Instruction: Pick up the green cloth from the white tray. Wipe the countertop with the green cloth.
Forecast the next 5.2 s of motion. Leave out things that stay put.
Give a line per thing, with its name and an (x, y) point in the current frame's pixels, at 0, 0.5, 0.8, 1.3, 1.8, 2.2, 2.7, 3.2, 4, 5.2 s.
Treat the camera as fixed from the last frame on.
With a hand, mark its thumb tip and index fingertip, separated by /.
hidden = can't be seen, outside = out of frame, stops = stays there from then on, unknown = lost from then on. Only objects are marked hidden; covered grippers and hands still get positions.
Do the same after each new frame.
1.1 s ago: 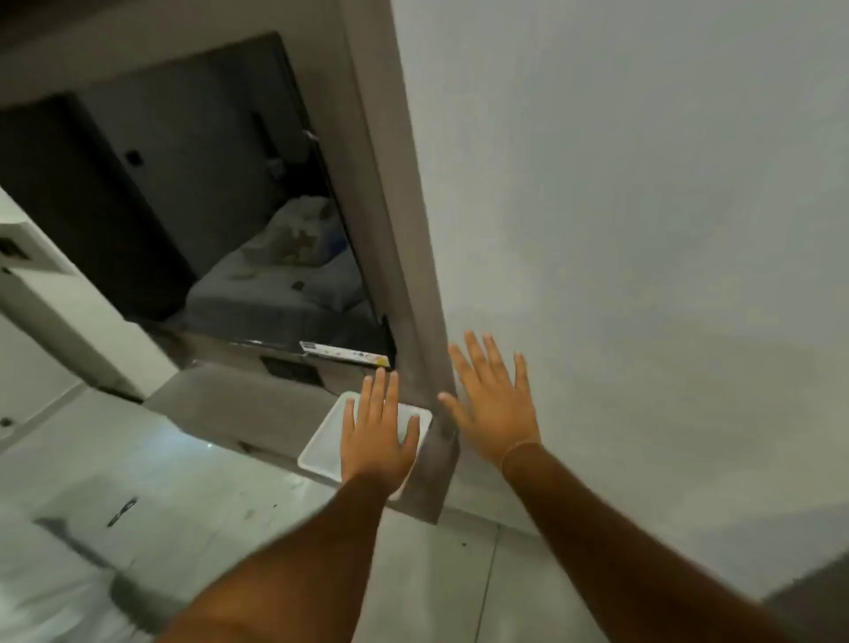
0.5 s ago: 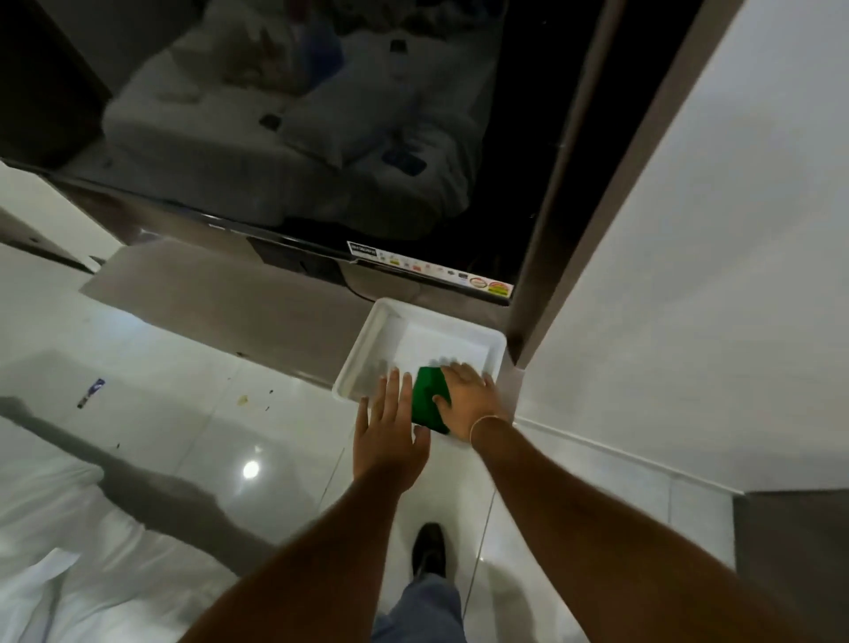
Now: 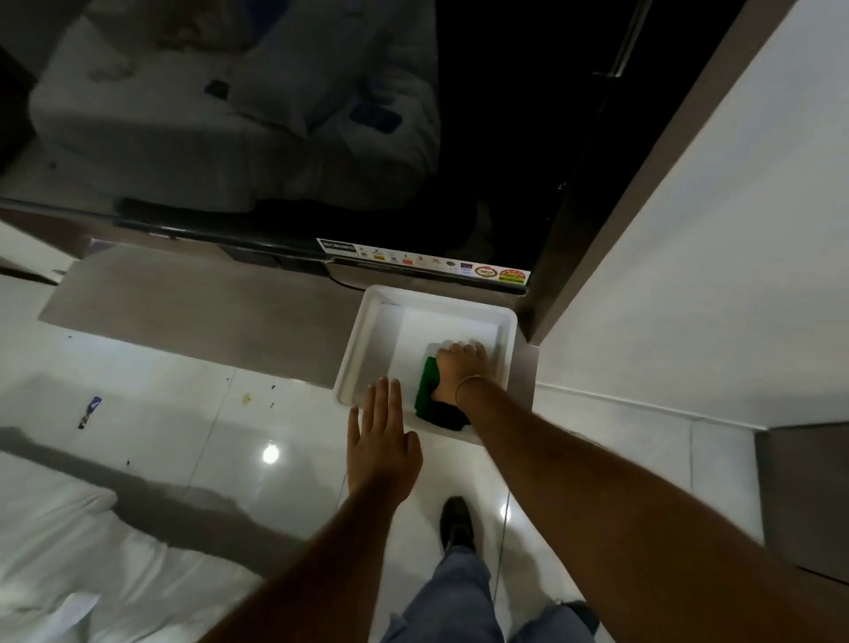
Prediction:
green cloth: (442, 394) (553, 384) outside outside outside outside outside outside outside outside
left hand: (407, 427)/(390, 379) (529, 409)/(525, 347) outside outside outside outside outside outside outside outside
right hand: (435, 392)/(443, 360) (542, 392)/(556, 385) outside outside outside outside outside outside outside outside

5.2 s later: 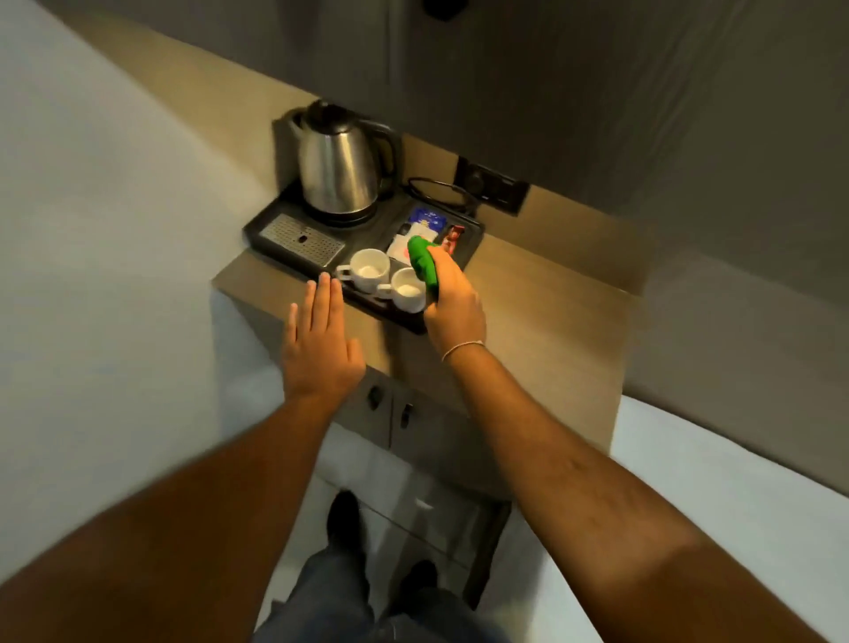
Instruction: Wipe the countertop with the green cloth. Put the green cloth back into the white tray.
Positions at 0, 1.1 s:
green cloth: (423, 264) outside
left hand: (345, 342)/(329, 283) outside
right hand: (432, 289)/(427, 245) outside

